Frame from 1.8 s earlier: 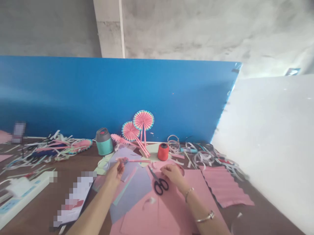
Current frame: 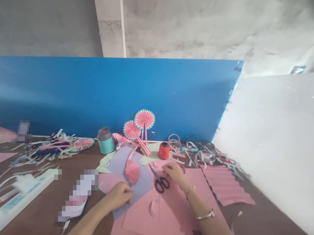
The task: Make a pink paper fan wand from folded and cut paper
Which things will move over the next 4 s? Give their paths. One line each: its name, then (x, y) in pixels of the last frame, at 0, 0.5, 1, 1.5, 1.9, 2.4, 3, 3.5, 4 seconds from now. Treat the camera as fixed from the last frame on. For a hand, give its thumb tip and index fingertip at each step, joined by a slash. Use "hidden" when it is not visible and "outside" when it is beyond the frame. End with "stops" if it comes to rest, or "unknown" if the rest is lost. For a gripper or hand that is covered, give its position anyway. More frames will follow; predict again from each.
black-handled scissors: (159, 180) (152, 173) (141, 179) (145, 169) (149, 174) (149, 174) (149, 174) (149, 174) hidden
flat pink paper sheet: (178, 204) (178, 204) (170, 193) (168, 188) (170, 191) (171, 184) (177, 176) (176, 183) (173, 179)
thin tape roll: (179, 168) (177, 165) (173, 166) hidden hidden hidden hidden hidden hidden
left hand: (134, 194)/(130, 204) (165, 190)/(167, 190) (167, 210)/(169, 193) (161, 206)/(162, 186) (161, 214)/(165, 196) (160, 201)/(162, 206) (152, 173)/(147, 158) (156, 176)/(155, 162) (152, 172)/(153, 170)
right hand: (164, 167)/(164, 171) (173, 164)/(171, 165) (177, 167)/(175, 169) (177, 170)/(179, 163) (180, 170)/(184, 161) (183, 163)/(185, 166) (190, 167)/(184, 154) (191, 177)/(181, 166) (186, 159)/(186, 153)

